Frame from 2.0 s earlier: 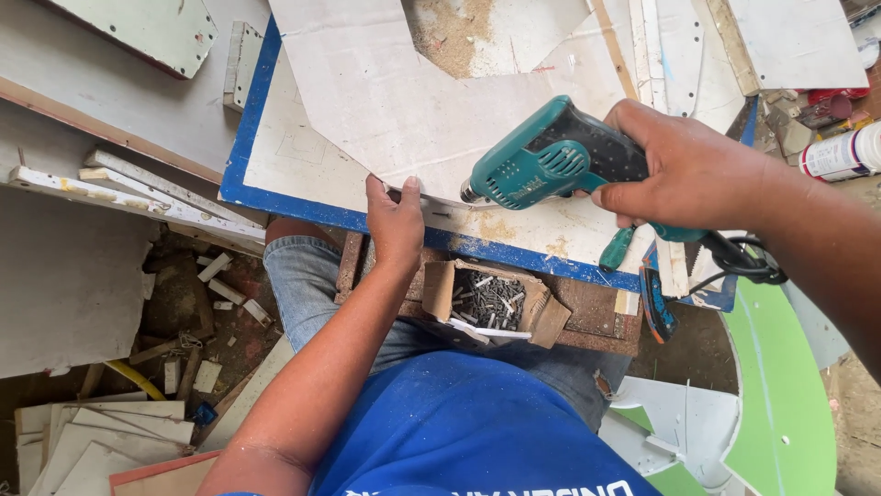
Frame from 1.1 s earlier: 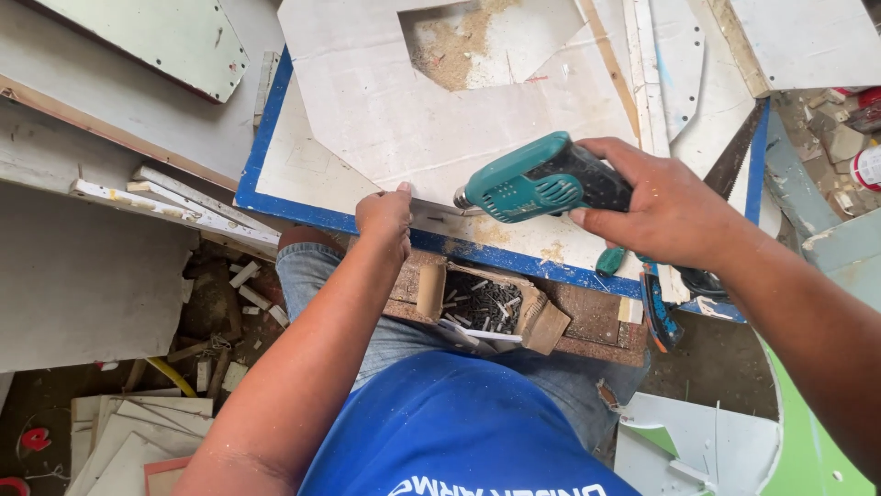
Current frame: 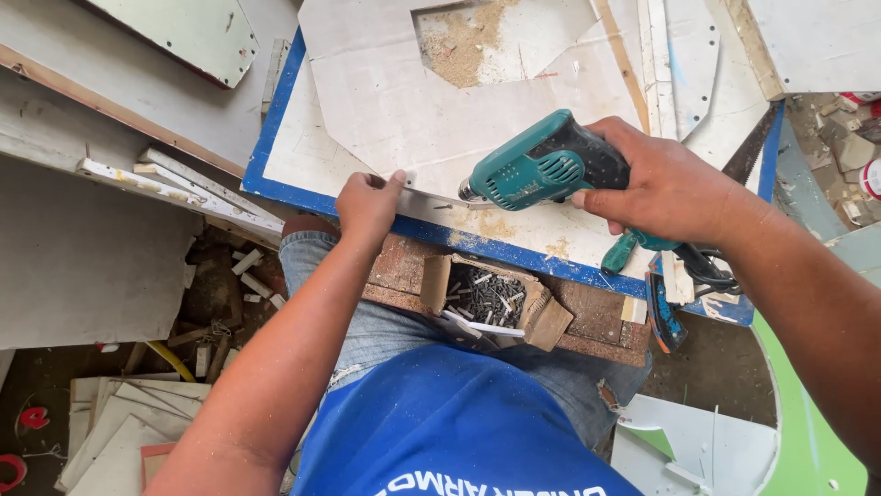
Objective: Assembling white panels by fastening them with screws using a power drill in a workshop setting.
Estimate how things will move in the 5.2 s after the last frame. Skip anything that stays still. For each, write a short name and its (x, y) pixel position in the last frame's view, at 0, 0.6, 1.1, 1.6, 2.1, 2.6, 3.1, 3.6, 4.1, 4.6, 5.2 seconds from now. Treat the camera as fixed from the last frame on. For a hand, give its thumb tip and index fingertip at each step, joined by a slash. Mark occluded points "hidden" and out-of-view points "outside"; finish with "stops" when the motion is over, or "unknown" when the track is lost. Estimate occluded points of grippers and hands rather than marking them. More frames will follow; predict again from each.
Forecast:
teal power drill: (548, 165) (549, 162) (562, 158) (603, 125) (566, 124) (557, 137) stops
left hand: (401, 171)/(385, 187) (399, 167)/(398, 190) (396, 169)/(401, 185) (397, 171)/(388, 179) (394, 172)/(391, 177) (398, 168)/(397, 174) (396, 170)/(401, 180) (377, 177)/(398, 184) (397, 185)/(385, 177) (407, 185)/(385, 181) (399, 189)/(393, 180)
right hand: (579, 201)/(576, 151) (577, 201)/(576, 149) (592, 199)/(580, 160) (638, 181)/(644, 101) (584, 180)/(578, 138) (500, 212)/(488, 204) (483, 195)/(474, 194) (484, 195)/(477, 197) (461, 114)/(463, 94) (417, 116)/(449, 74) (414, 120)/(449, 81)

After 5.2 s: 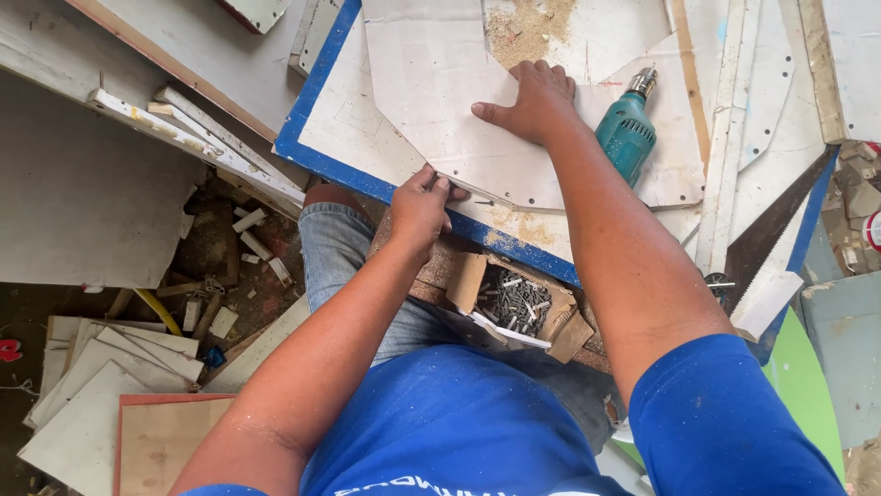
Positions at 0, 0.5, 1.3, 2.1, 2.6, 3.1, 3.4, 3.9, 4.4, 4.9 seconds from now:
white angular panel with cutout: (475, 96) (475, 96) (475, 97) (480, 96) (493, 97) (498, 93) (496, 94) stops
left hand: (445, 179)/(436, 167) (455, 176)/(427, 166) (450, 172)/(444, 167) (452, 162)/(452, 173) (456, 160)/(458, 160) stops
right hand: (472, 107)/(513, 70) (471, 106)/(513, 73) (470, 106)/(512, 73) (491, 118)/(512, 81) (556, 228)/(549, 222) (561, 191)/(537, 198) (547, 187)/(534, 184) (542, 189)/(528, 179) (546, 188)/(531, 178) (534, 197)/(519, 202)

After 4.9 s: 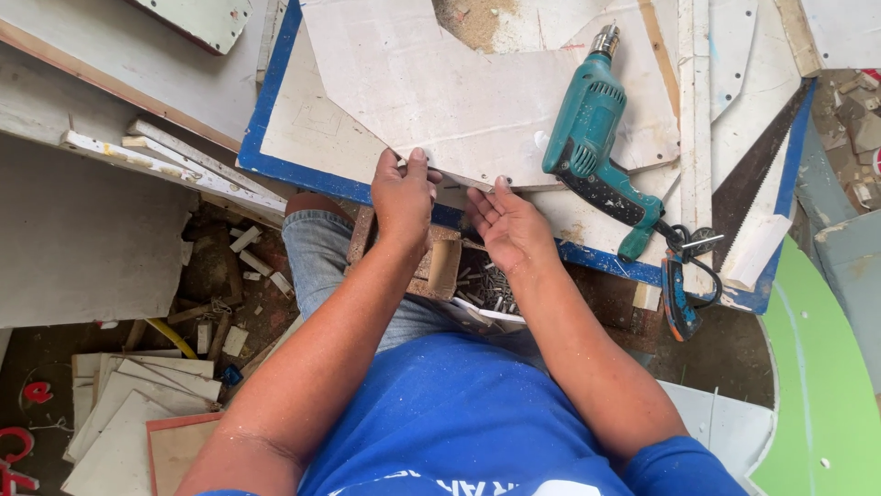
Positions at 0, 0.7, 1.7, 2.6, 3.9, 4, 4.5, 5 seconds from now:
teal power drill: (586, 127) (586, 127) (586, 127) (580, 126) (578, 126) (581, 126) (638, 87) (574, 145)
left hand: (414, 151)/(418, 151) (415, 157)/(417, 153) (413, 155)/(416, 152) (410, 160)/(416, 162) (411, 163)/(416, 167) (411, 164)/(417, 167) (412, 163)/(412, 175) (413, 163)/(411, 179)
right hand: (499, 178)/(488, 185) (496, 180)/(485, 189) (493, 185)/(490, 194) (588, 200)/(609, 124) (580, 212)/(606, 133) (587, 207)/(610, 121) (652, 141)/(656, 87) (602, 179)/(593, 115)

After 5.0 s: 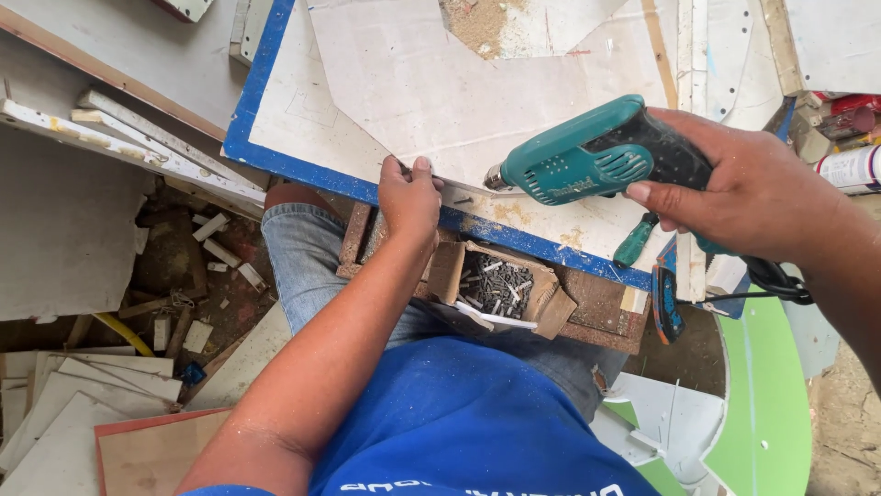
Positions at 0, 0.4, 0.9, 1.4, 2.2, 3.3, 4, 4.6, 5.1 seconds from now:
teal power drill: (599, 154) (574, 149) (575, 153) (567, 151) (562, 155) (519, 117) (505, 114) stops
right hand: (636, 193)/(625, 126) (607, 188)/(592, 109) (607, 189)/(593, 109) (597, 185)/(580, 108) (593, 194)/(578, 115) (553, 154)/(531, 74) (538, 146)/(518, 66) stops

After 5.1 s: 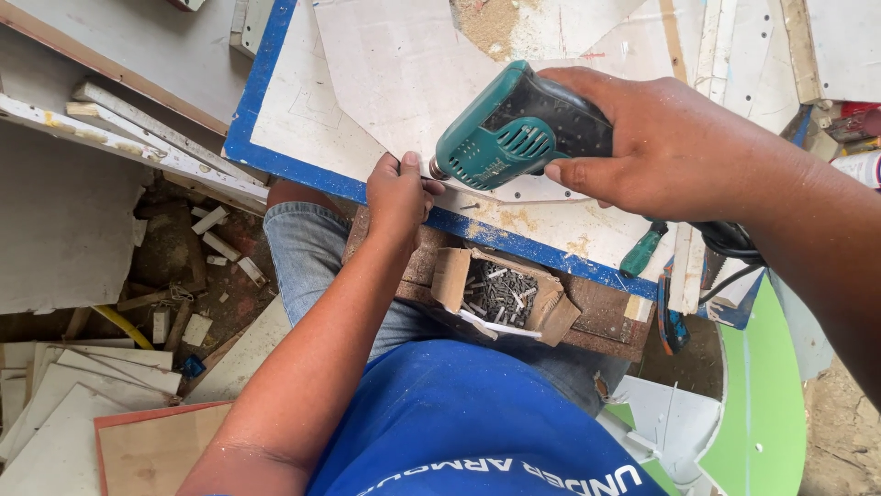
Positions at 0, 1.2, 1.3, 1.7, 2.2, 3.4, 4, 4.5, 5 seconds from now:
teal power drill: (518, 131) (624, 131) stops
small dark screw: (469, 207) (469, 207) (469, 207) (483, 196) (501, 182) hidden (488, 187) (483, 182) hidden
left hand: (410, 155)/(414, 170) (405, 152)/(421, 159) (407, 152)/(420, 159) (408, 151)/(419, 159) (407, 151)/(420, 158) (422, 157)/(403, 157) (482, 191)/(473, 186) (479, 187)/(474, 183) (477, 201)/(473, 188)
right hand: (554, 169)/(536, 77) (588, 202)/(617, 150) (590, 198)/(613, 159) (478, 205)/(473, 213) (508, 181)/(502, 181) (497, 187)/(497, 194) (495, 187)/(495, 191) (492, 183)/(508, 193) (498, 157)/(506, 182)

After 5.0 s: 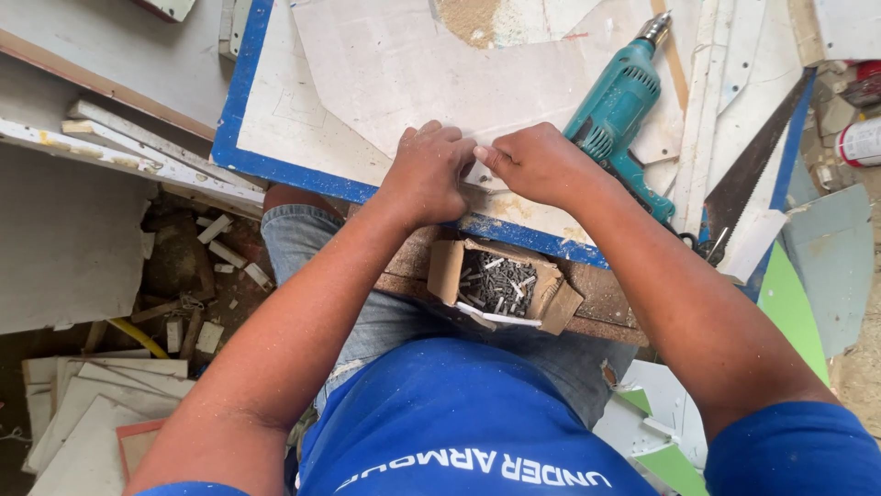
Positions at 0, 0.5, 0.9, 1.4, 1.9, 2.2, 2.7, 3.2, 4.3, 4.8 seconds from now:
green-handled screwdriver: (639, 239) (639, 239) (639, 239) (637, 241) (634, 267) (686, 173) (579, 131) (572, 126) (539, 125) (541, 125)
left hand: (468, 191)/(462, 179) (477, 177)/(464, 171) (472, 174)/(459, 173) (499, 194)/(463, 173) stops
right hand: (483, 145)/(495, 171) (478, 174)/(490, 181) (476, 174)/(490, 182) (639, 278)/(616, 242) (609, 282)/(633, 245) (751, 132)/(734, 153) (628, 66)/(596, 110) (610, 63)/(584, 107) (547, 137)/(512, 80) (526, 127)/(541, 52)

